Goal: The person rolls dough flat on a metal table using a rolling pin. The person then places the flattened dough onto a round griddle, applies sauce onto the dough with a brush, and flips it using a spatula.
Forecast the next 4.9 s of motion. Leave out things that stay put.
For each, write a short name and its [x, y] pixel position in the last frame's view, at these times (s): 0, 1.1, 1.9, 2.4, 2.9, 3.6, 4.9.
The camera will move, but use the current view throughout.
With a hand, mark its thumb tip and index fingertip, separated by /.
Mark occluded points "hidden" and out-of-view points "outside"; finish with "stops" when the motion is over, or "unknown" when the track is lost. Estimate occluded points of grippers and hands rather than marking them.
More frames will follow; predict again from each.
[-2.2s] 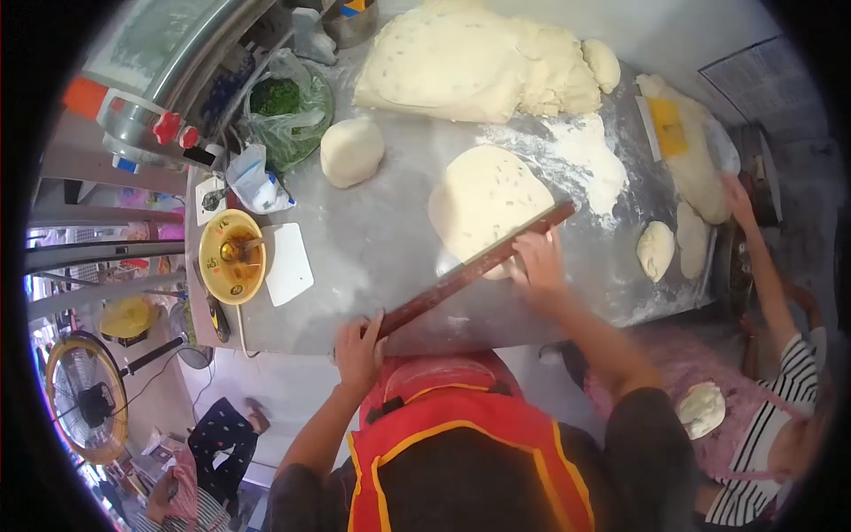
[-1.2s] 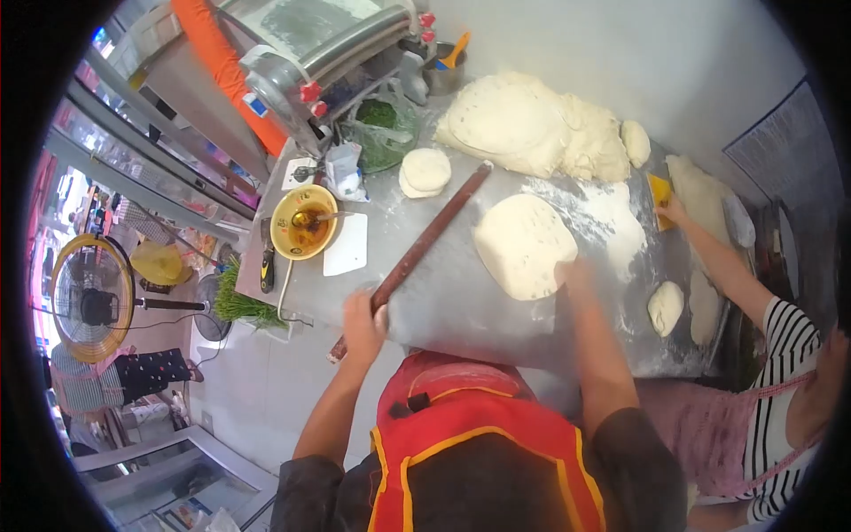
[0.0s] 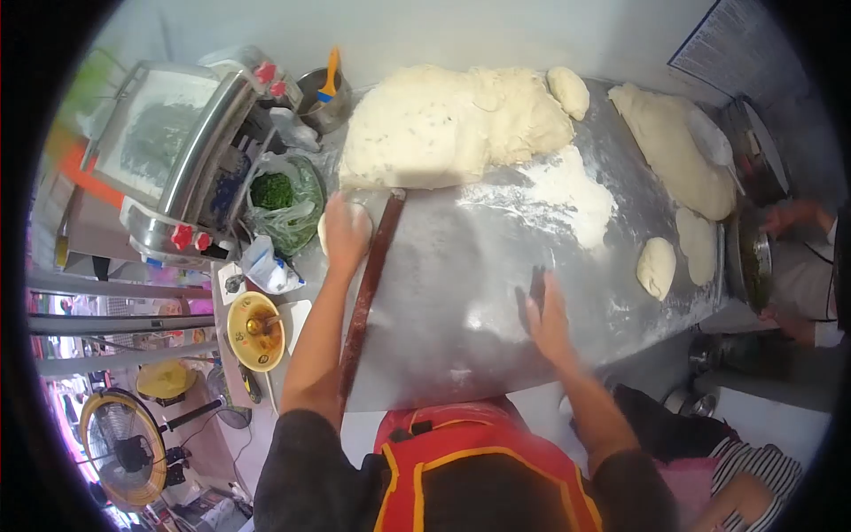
long wooden rolling pin: [363, 301] [363, 301] [363, 301] [378, 331] [466, 324] [467, 322] [437, 286]
piece of herb-flecked dough: [343, 227] [436, 212] [475, 310] [472, 306] stops
left hand: [363, 212]/[341, 191] [426, 209]/[412, 200] [445, 324]/[426, 300] [378, 363]/[369, 348] [416, 328]/[400, 302] [415, 339]/[402, 315] [391, 258]/[368, 231]
right hand: [531, 304]/[548, 274] [526, 306]/[534, 279] [467, 316]/[467, 286] [473, 316]/[473, 282] [546, 315]/[556, 289] [537, 313]/[544, 286] [508, 231]/[514, 203]

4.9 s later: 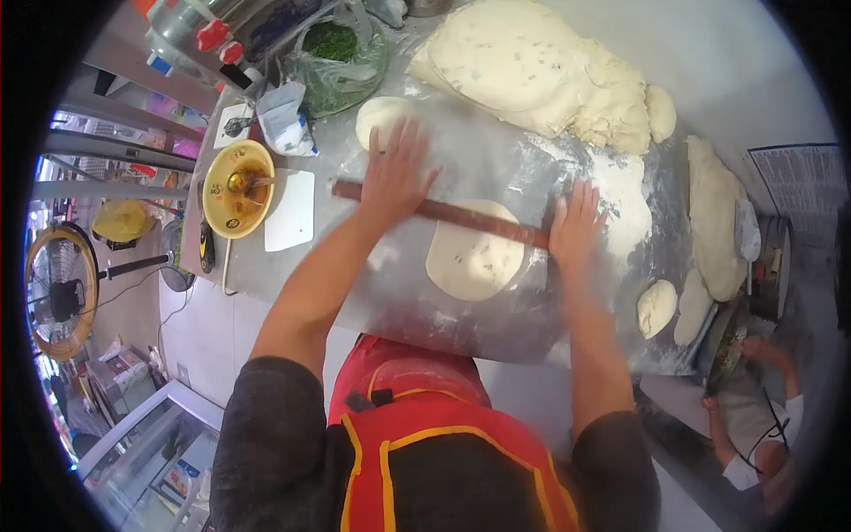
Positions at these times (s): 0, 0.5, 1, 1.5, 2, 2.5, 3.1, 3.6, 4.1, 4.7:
long wooden rolling pin: [465, 218] [452, 270] [443, 263] [428, 285] [402, 316] [447, 256] [444, 272] [446, 299] [450, 297] [389, 275]
piece of herb-flecked dough: [475, 250] [475, 250] [475, 250] [475, 244] [420, 247] [466, 258] stops
left hand: [435, 166]/[426, 126] [400, 258]/[390, 222] [400, 232]/[385, 193] [381, 285]/[382, 270] [367, 322]/[368, 309] [412, 233]/[399, 193] [392, 261]/[384, 223] [389, 286]/[376, 246] [378, 290]/[378, 262] [337, 357]/[322, 353]
right hand: [562, 201]/[580, 179] [537, 290]/[551, 264] [535, 252]/[553, 225] [506, 223]/[523, 207] [421, 208]/[437, 202] [544, 260]/[561, 235] [534, 299]/[551, 275] [523, 324]/[545, 299] [521, 327]/[530, 303] [399, 193]/[394, 157]

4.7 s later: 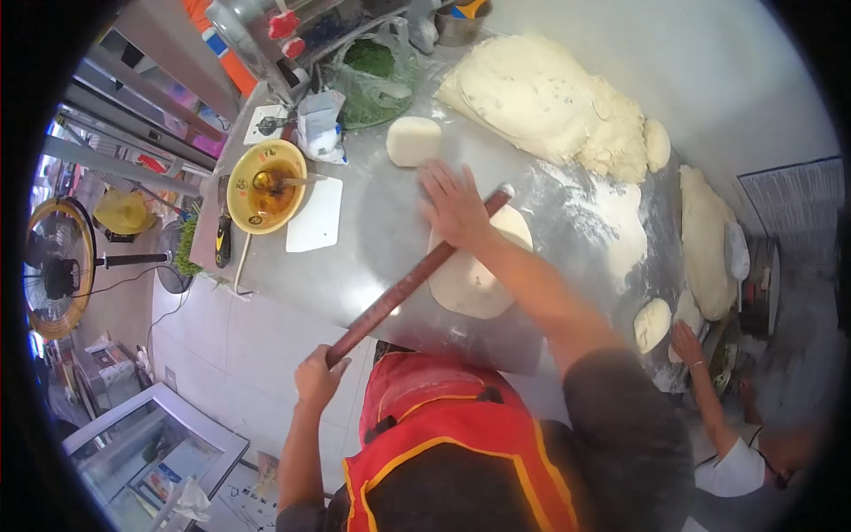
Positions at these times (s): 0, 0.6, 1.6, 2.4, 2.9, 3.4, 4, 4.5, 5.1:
long wooden rolling pin: [415, 279] [411, 271] [434, 316] [408, 240] [436, 261] [458, 318] [439, 297] [430, 276] [474, 336]
piece of herb-flecked dough: [480, 261] [480, 261] [480, 261] [481, 257] [515, 251] [510, 269] stops
left hand: [350, 362]/[335, 357] [332, 343]/[316, 342] [384, 381]/[367, 374] [346, 322]/[334, 323] [393, 348]/[379, 346] [410, 368]/[398, 358] [366, 351]/[344, 350] [343, 338]/[323, 335] [409, 388]/[396, 380]
right hand: [426, 205]/[425, 171] [411, 194]/[407, 158] [488, 294]/[487, 260] [509, 238]/[514, 231] [554, 254]/[553, 245] [555, 339]/[560, 331] [489, 219]/[490, 191] [473, 206]/[474, 174] [545, 319]/[552, 291]

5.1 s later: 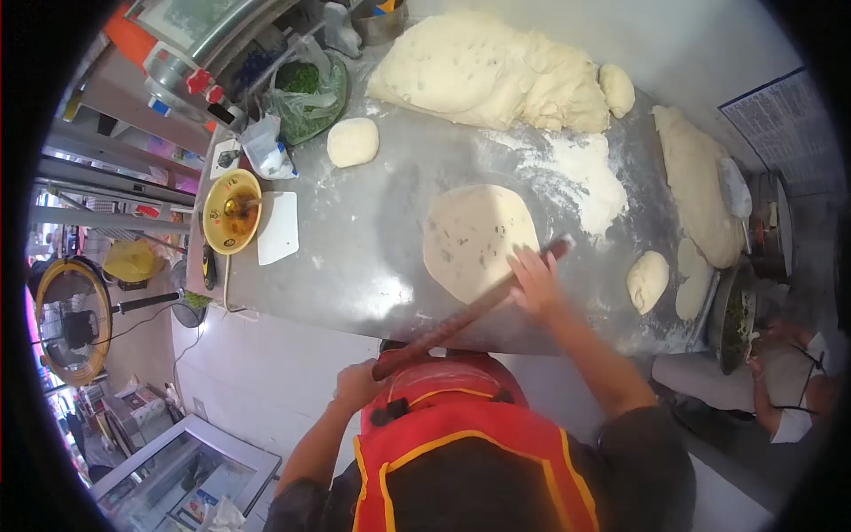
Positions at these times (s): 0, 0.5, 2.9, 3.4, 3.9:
long wooden rolling pin: [459, 321] [494, 301] [344, 225] stops
piece of herb-flecked dough: [480, 243] [480, 243] hidden [363, 160] [460, 60]
left hand: [387, 378]/[374, 371] [499, 272]/[500, 238] unknown
right hand: [513, 291]/[514, 259] [540, 382]/[549, 371] unknown

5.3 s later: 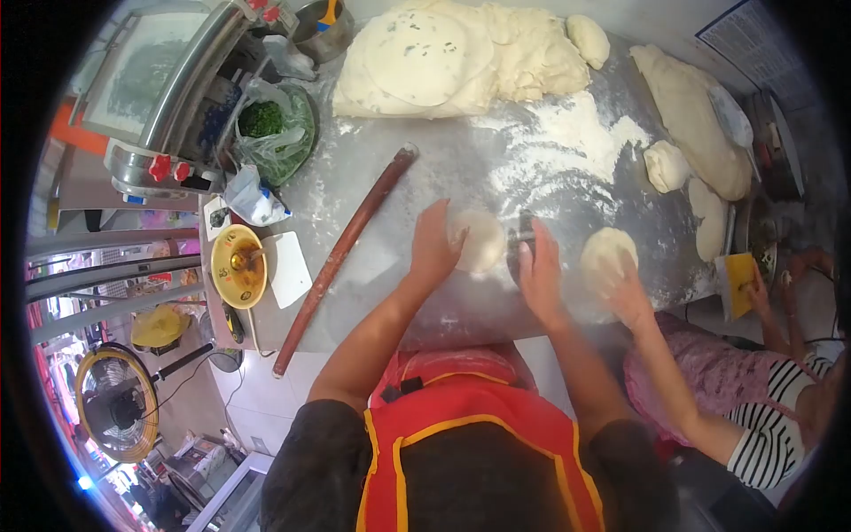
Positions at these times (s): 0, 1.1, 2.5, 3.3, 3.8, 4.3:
long wooden rolling pin: [336, 257] [368, 268] [444, 265] [453, 271] [443, 217] [434, 248]
piece of herb-flecked dough: [476, 243] [443, 256] [419, 242] [385, 243] [385, 243] [420, 253]
left hand: [467, 233]/[454, 208] [348, 305]/[336, 292] [380, 289]/[382, 280] [389, 280]/[373, 256] [387, 197]/[362, 174] [392, 285]/[390, 275]
right hand: [515, 251]/[528, 221] [459, 255]/[467, 213] [448, 221]/[453, 195] [510, 263]/[518, 233] [500, 190]/[510, 160] [444, 211]/[451, 200]

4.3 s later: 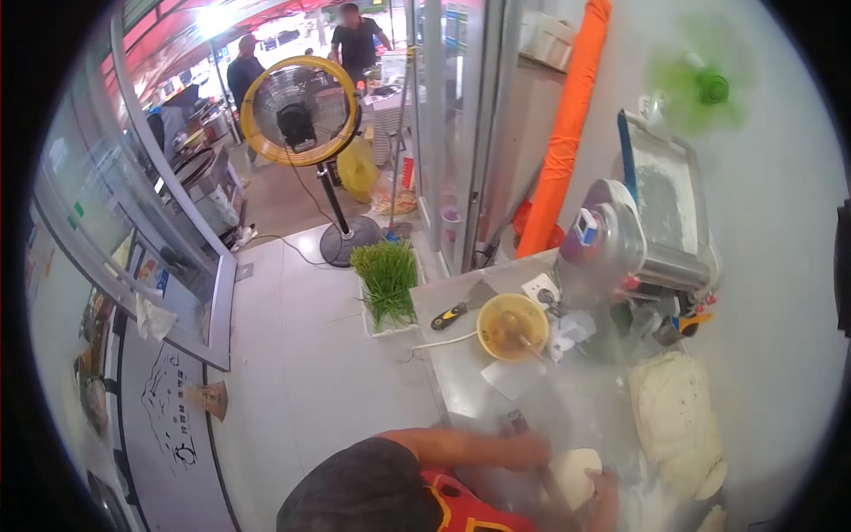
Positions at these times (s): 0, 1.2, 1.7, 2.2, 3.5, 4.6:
long wooden rolling pin: [545, 472] [595, 465] [546, 490] [540, 490] [559, 488] [536, 500]
left hand: [532, 463]/[539, 459] [603, 428]/[618, 408] [541, 451]/[559, 431] [530, 462]/[543, 442] [550, 456]/[568, 436] [499, 466]/[512, 458]
right hand: [585, 472]/[589, 471] [623, 494]/[642, 490] [570, 529]/[593, 524] [568, 525]/[589, 518] [581, 529]/[602, 524] outside

